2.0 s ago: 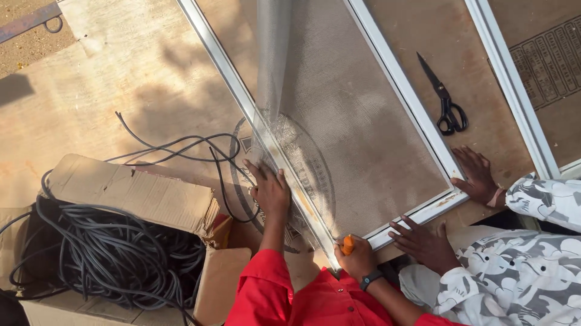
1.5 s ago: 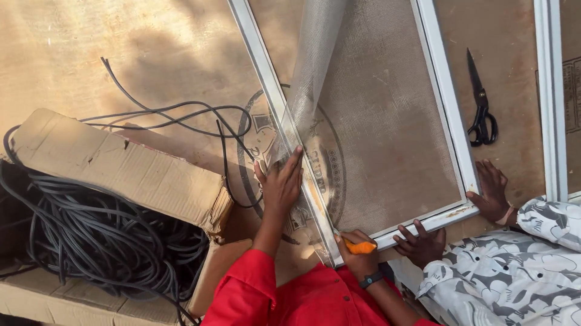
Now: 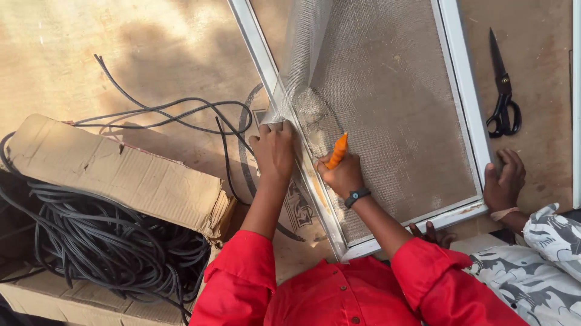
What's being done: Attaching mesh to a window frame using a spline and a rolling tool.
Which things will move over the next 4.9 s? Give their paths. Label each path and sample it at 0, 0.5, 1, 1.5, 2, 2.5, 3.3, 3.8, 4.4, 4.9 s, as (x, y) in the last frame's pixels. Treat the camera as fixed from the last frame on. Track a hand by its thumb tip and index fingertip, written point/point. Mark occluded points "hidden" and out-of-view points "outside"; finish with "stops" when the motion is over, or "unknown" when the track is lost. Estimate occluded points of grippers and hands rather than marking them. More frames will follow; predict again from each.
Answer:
orange spline rolling tool: (337, 154) (326, 149) (325, 124) (334, 146) (323, 98) (315, 64) (293, 6) outside outside outside
grey mesh sheet: (368, 118) (363, 105) (373, 98) (371, 93) (364, 81) (354, 71) (339, 20) outside outside outside
left hand: (284, 139)/(285, 119) (269, 112)/(264, 96) (280, 113)/(284, 107) (262, 87)/(247, 55) (247, 80)/(243, 88) (232, 57)/(224, 65) outside outside outside outside
right hand: (316, 158)/(320, 159) (307, 150)/(311, 150) (304, 127)/(309, 125) (313, 149)/(317, 149) (297, 103)/(302, 105) (289, 76)/(293, 77) (267, 19)/(272, 23) outside outside outside

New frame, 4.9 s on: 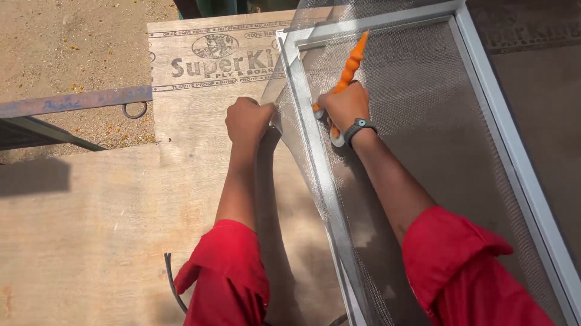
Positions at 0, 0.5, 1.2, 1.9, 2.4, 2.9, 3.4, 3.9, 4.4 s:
orange spline rolling tool: (347, 77) (349, 40) (328, 1) (324, 31) (402, 284) outside outside outside outside
grey mesh sheet: (409, 168) (411, 137) (396, 113) (397, 138) (438, 225) outside outside outside outside
left hand: (276, 108)/(261, 119) (268, 89)/(262, 101) (266, 72)/(257, 96) (257, 72)/(249, 93) (280, 110)/(261, 117) outside unknown
right hand: (322, 102)/(330, 103) (318, 68)/(328, 71) (304, 20)/(320, 16) (306, 63)/(317, 64) (392, 293)/(386, 285) outside outside outside outside

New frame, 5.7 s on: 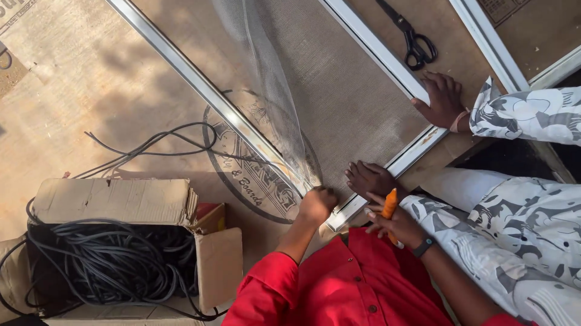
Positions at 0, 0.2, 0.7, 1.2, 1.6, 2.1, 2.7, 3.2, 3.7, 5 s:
orange spline rolling tool: (389, 208) (384, 200) (358, 202) (359, 197) (351, 196) (354, 209) (349, 199) (349, 188) (344, 204) (343, 212)
grey mesh sheet: (318, 95) (321, 99) (324, 102) (334, 99) (336, 102) (335, 106) (330, 113) (332, 118) (336, 120) (305, 109)
black rubber spline cord: (204, 145) (206, 144) (213, 146) (204, 143) (204, 141) (205, 144) (206, 151) (208, 149) (204, 156) (196, 158)
left hand: (330, 201)/(330, 201) (330, 202)/(331, 203) (332, 204)/(332, 200) (334, 206)/(333, 197) (339, 197)/(338, 195) (335, 186)/(335, 185) (316, 189)/(314, 183) (313, 188)/(311, 181) (311, 188)/(307, 181) (283, 167)/(280, 168)
right hand: (372, 214)/(370, 195) (362, 213)/(360, 204) (342, 214)/(344, 208) (342, 211)/(344, 205) (336, 210)/(339, 206) (334, 214)/(335, 208) (334, 211)/(336, 206) (332, 210)/(337, 206) (329, 209)/(330, 203) (331, 217)/(332, 208)

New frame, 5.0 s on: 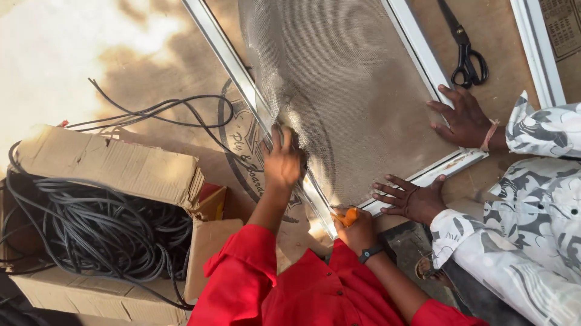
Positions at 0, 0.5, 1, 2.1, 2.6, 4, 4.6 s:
orange spline rolling tool: (349, 217) (336, 182) (339, 183) (326, 156) (304, 111) (314, 118) (298, 85)
grey mesh sheet: (336, 100) (346, 93) (345, 82) (334, 84) (334, 76) (336, 61) (332, 66)
black rubber spline cord: (204, 122) (203, 109) (200, 111) (194, 103) (187, 90) (171, 67) (175, 73)
left hand: (297, 155)/(293, 155) (300, 151)/(298, 152) (298, 139)/(297, 143) (282, 116)/(280, 123) (277, 107)/(276, 109) (256, 73)/(255, 70) (257, 72)/(256, 72)
right hand: (335, 219)/(338, 210) (321, 189)/(324, 185) (312, 174)/(315, 170) (307, 167)/(308, 161) (277, 108)/(282, 106) (290, 124)/(292, 121) (274, 95)/(280, 92)

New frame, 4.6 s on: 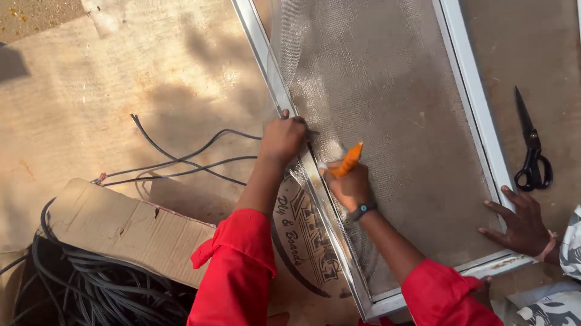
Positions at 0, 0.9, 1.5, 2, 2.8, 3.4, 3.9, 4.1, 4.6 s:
orange spline rolling tool: (347, 162) (344, 175) (344, 161) (317, 100) (320, 105) (320, 108) (325, 98) (310, 54) (315, 76)
grey mesh sheet: (381, 145) (384, 135) (379, 117) (379, 112) (372, 78) (368, 72) (365, 64) (364, 75) (366, 68)
black rubber spline cord: (221, 133) (218, 143) (207, 144) (210, 142) (233, 90) (193, 96) (194, 91) (183, 85) (184, 99)
left hand: (302, 138)/(301, 137) (298, 94)/(296, 87) (282, 86)/(279, 79) (286, 80)/(286, 78) (268, 70)/(267, 42) (261, 39)/(258, 41) (270, 34)/(259, 32) (265, 26)/(262, 29) (268, 32)/(257, 28)
right hand: (321, 169)/(326, 164) (323, 185)/(326, 179) (315, 160)/(317, 157) (298, 114)/(302, 115) (298, 114)/(299, 111) (299, 115)/(302, 111) (296, 101)/(301, 96) (285, 76)/(291, 73) (286, 86)/(292, 81)

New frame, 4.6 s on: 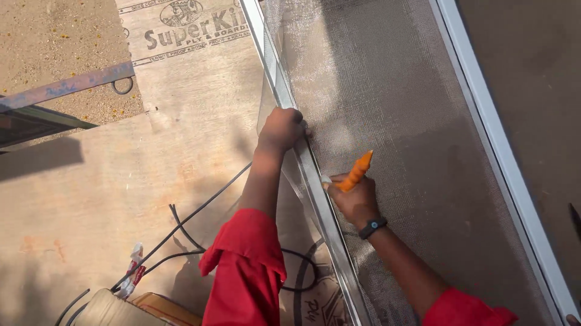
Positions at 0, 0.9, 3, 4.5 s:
orange spline rolling tool: (354, 174) outside hidden outside
grey mesh sheet: (404, 163) (435, 239) outside (410, 315)
white window frame: (404, 163) (415, 217) outside outside
black rubber spline cord: (222, 189) (259, 168) (259, 168) (309, 275)
left hand: (309, 128)/(299, 123) (387, 321)/(347, 291) outside/(359, 325) (295, 284)/(291, 287)
right hand: (324, 182)/(330, 176) outside unknown

